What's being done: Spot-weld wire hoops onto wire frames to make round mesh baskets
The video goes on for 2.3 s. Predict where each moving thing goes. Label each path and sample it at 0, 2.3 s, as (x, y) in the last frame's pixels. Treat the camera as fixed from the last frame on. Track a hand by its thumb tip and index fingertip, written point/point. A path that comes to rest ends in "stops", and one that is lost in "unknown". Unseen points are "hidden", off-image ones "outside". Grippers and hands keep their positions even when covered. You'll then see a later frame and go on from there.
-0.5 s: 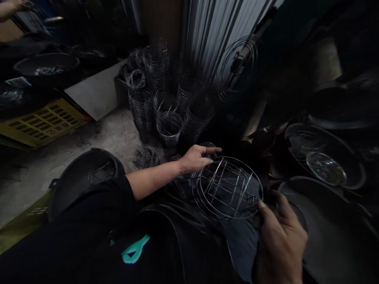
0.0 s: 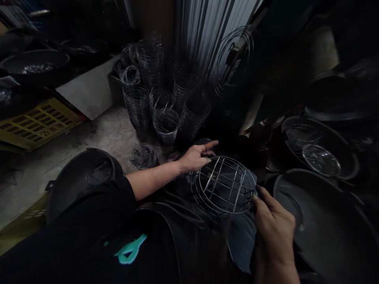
left hand: (209, 162)/(217, 142) (202, 162)/(203, 154)
right hand: (254, 195)/(256, 188) (274, 194)/(274, 186)

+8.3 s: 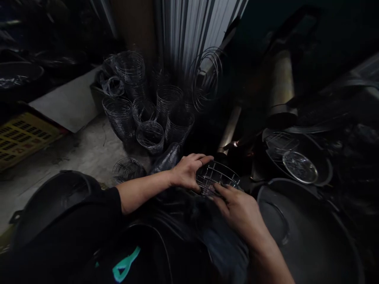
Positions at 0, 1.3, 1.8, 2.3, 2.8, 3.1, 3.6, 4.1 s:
round wire mesh basket: (217, 180) (229, 155) (228, 147) (225, 149) (216, 174) (223, 169) (227, 161) (228, 155)
left hand: (206, 192)/(214, 157) (216, 164)/(225, 134) (220, 153)/(225, 124) (208, 155)/(205, 137) (207, 186)/(209, 148) (215, 181)/(216, 145) (218, 171)/(219, 138) (220, 164)/(221, 133)
right hand: (216, 192)/(211, 184) (231, 161)/(227, 159) (244, 154)/(246, 147) (216, 188)/(216, 179) (213, 181)/(210, 177) (222, 182)/(216, 173) (227, 172)/(223, 167) (229, 162)/(226, 159)

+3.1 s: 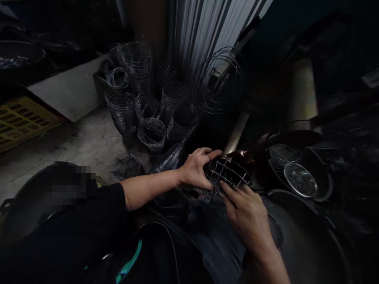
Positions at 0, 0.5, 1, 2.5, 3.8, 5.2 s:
round wire mesh basket: (227, 178) (231, 170) (234, 164) (223, 173) (234, 163) (218, 176)
left hand: (217, 190)/(221, 152) (221, 180)/(225, 145) (224, 172)/(228, 140) (208, 177)/(208, 145) (225, 172)/(226, 140) (201, 184)/(210, 150)
right hand: (225, 193)/(219, 182) (230, 183)/(227, 177) (234, 172)/(231, 168) (234, 254)/(228, 248) (234, 173)/(230, 168) (211, 207)/(203, 198)

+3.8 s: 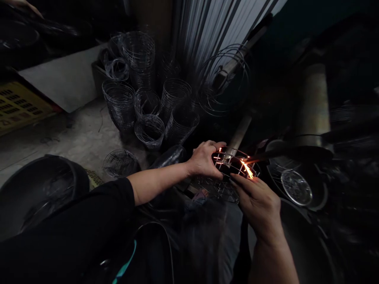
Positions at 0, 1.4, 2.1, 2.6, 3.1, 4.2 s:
round wire mesh basket: (235, 170) (216, 183) (226, 185) (233, 172) (233, 171) (219, 178)
left hand: (224, 179)/(227, 145) (198, 190)/(210, 155) (214, 193)/(224, 156) (219, 178)/(231, 146) (220, 174)/(230, 142) (203, 184)/(208, 146)
right hand: (234, 182)/(229, 176) (207, 219)/(200, 209) (226, 199)/(221, 192) (234, 183)/(230, 177) (235, 177)/(232, 173) (206, 220)/(201, 207)

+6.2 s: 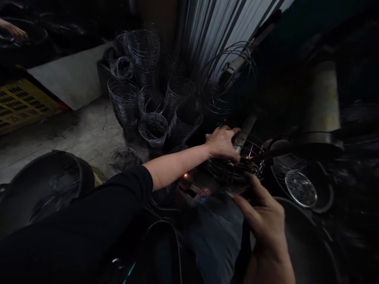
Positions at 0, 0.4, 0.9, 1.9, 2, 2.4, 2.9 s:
round wire mesh basket: (238, 159) (234, 161) (212, 183) (229, 185) (230, 183) (238, 171) (239, 166)
left hand: (238, 162)/(240, 130) (214, 165)/(212, 142) (201, 190)/(208, 155) (220, 194)/(225, 159) (221, 193)/(227, 158) (227, 179)/(231, 145) (229, 170)/(233, 140)
right hand: (233, 192)/(245, 175) (224, 215)/(224, 200) (213, 225)/(215, 201) (227, 201)/(221, 190) (228, 200)/(223, 190) (237, 182)/(233, 175) (240, 172)/(236, 167)

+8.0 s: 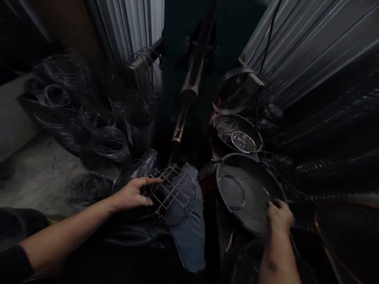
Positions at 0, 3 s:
round wire grid frame: (172, 193) (160, 199)
left hand: (152, 203)/(161, 181) (132, 186)/(139, 173)

